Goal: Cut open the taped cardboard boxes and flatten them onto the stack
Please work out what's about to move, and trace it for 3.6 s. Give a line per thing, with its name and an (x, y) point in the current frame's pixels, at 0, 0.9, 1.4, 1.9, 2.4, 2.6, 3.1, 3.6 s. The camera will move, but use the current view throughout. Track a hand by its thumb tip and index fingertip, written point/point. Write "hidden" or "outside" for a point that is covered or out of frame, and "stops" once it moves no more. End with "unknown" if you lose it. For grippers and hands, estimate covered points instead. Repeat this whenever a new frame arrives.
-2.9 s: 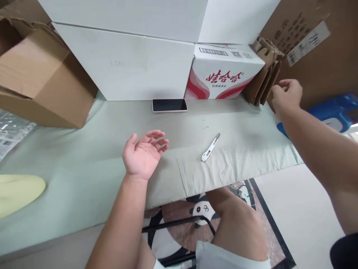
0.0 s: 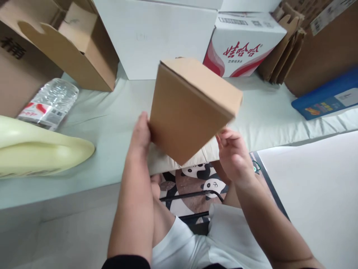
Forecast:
small taped brown cardboard box: (191, 108) (203, 129) (203, 125) (203, 124) (205, 124) (205, 124) (206, 124) (205, 121)
white utility knife: (225, 123) (225, 123) (251, 125) (244, 161) (239, 163) (241, 167) (238, 169) (234, 168)
left hand: (143, 109)/(154, 117) (189, 126)/(193, 116) (187, 121)/(191, 111) (194, 122)/(194, 110) stops
right hand: (230, 160)/(219, 136) (227, 131)/(226, 123) (253, 136)/(255, 130) (248, 175)/(239, 167) (244, 178)/(232, 171) (245, 180)/(231, 172) (246, 187)/(229, 178) (245, 189)/(228, 179)

